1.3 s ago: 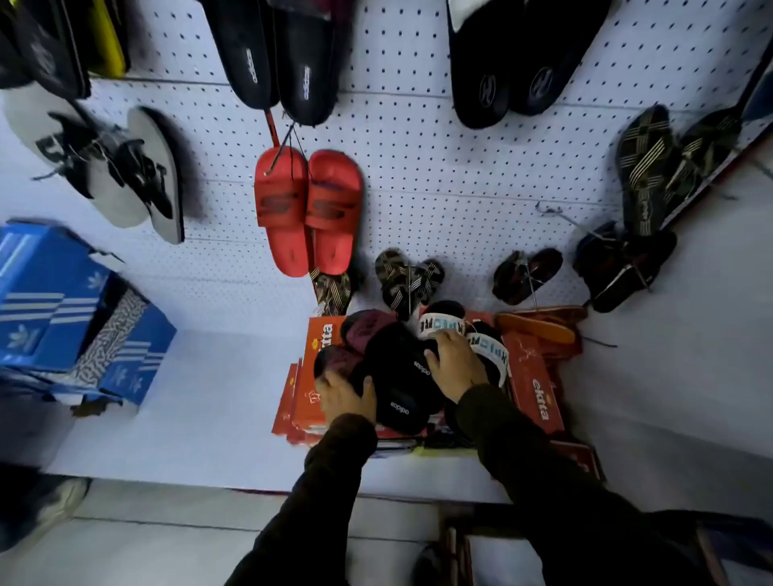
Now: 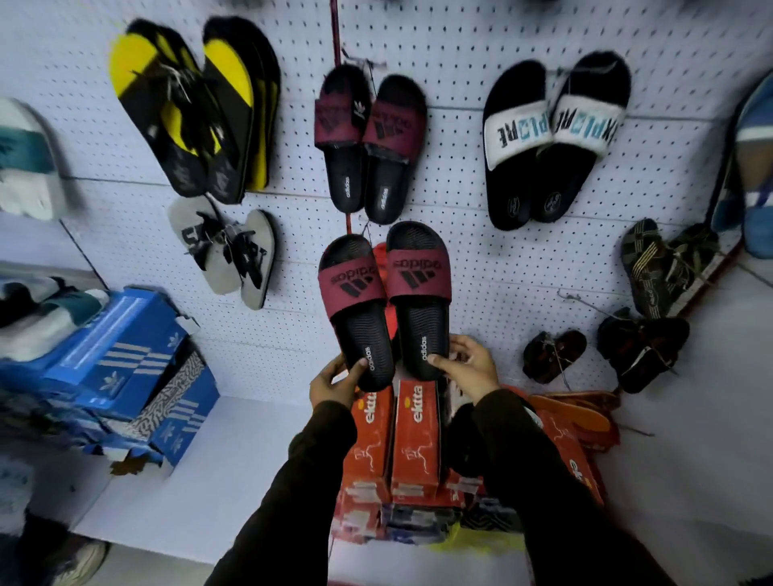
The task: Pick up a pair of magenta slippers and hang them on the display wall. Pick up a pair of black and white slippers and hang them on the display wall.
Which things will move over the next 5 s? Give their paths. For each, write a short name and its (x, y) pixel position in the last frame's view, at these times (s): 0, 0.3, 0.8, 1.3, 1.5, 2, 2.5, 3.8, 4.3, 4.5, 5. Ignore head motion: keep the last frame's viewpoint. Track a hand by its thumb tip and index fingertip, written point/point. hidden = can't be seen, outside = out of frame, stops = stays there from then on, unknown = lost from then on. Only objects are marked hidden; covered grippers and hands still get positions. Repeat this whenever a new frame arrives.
pair of magenta and black Adidas slippers: (386, 302) (363, 223) (341, 90) (351, 161) (354, 161) (363, 159) stops
pair of black and white Explore slippers: (461, 423) (461, 423) (461, 423) (461, 423) (461, 423) (461, 423) (500, 419) (566, 287) (657, 122) (658, 89) (598, 149)
left hand: (365, 364)/(352, 357) (338, 294)/(326, 285) (298, 160)/(288, 151) (320, 214)/(314, 214) (320, 221)/(311, 218) (384, 340)/(374, 333) (457, 440)/(445, 440) (487, 344)/(471, 334) (528, 223)/(508, 214) (528, 197)/(509, 191) (511, 226)/(494, 220)
right hand: (428, 362)/(442, 341) (410, 289)/(426, 267) (392, 176)/(413, 160) (387, 224)/(404, 211) (391, 231)/(405, 218) (443, 337)/(447, 327) (516, 468)/(529, 464) (568, 360)/(581, 340) (630, 230)/(651, 203) (629, 200)/(648, 171) (590, 234)/(600, 215)

